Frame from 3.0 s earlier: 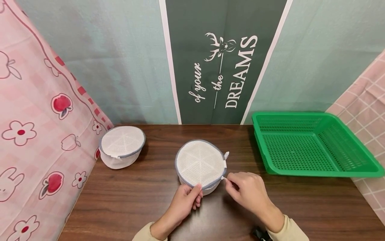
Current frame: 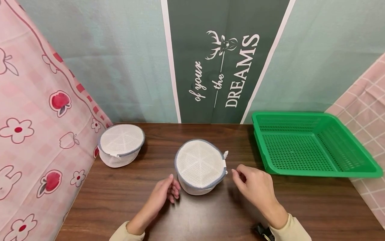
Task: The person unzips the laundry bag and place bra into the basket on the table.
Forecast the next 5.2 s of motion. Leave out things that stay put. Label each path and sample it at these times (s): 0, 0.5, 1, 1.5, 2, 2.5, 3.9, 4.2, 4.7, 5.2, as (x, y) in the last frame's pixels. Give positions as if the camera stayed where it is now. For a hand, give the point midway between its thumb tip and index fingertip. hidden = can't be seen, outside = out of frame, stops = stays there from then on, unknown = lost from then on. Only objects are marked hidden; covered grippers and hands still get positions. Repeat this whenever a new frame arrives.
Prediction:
left hand: (180, 185) (174, 178) (177, 173) (180, 175) (180, 177) (182, 177) (186, 177) (185, 178) (183, 177) (180, 176)
right hand: (242, 177) (234, 176) (213, 175) (198, 186) (193, 187) (193, 186) (196, 183) (198, 179) (206, 172) (223, 162)

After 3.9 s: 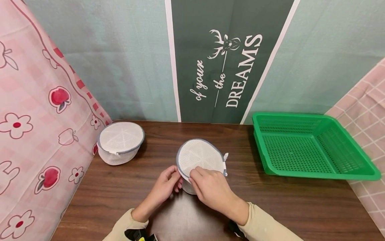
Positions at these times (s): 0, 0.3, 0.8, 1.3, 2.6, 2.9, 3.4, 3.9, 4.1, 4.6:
left hand: (186, 176) (185, 177) (183, 176) (180, 175) (173, 177) stops
right hand: (196, 183) (198, 179) (207, 172) (224, 162) (255, 160) (257, 166) (259, 178) (258, 187) (257, 190) (256, 191)

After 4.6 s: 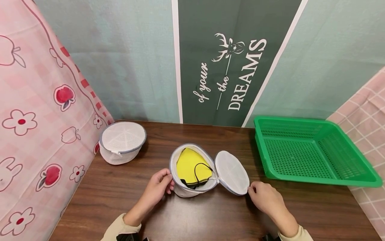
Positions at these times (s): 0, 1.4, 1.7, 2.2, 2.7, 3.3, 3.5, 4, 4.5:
right hand: (257, 194) (226, 170) (217, 171) (213, 175) (216, 177) (214, 177) (213, 176) (211, 177) (208, 179)

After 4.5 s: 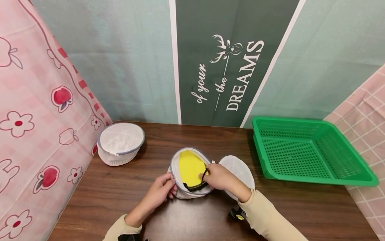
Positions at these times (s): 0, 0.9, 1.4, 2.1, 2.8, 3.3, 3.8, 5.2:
yellow bra with black straps: (193, 170) (194, 170) (194, 170) (196, 172) (196, 173) (195, 174) (197, 173) (203, 170)
right hand: (207, 180) (210, 175) (210, 173) (211, 175) (210, 178) (209, 177) (213, 171) (226, 164)

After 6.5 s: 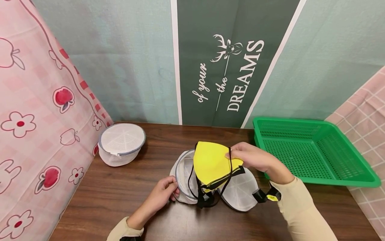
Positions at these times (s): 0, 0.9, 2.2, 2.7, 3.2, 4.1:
yellow bra with black straps: (215, 166) (236, 151) hidden hidden (310, 128) hidden
right hand: (238, 160) (255, 149) unknown

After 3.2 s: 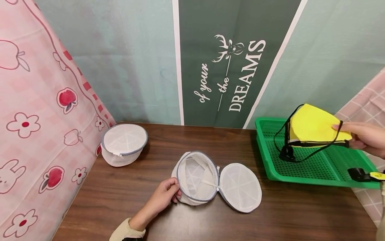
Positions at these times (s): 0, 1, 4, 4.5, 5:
yellow bra with black straps: (313, 129) hidden hidden (280, 150) (280, 150)

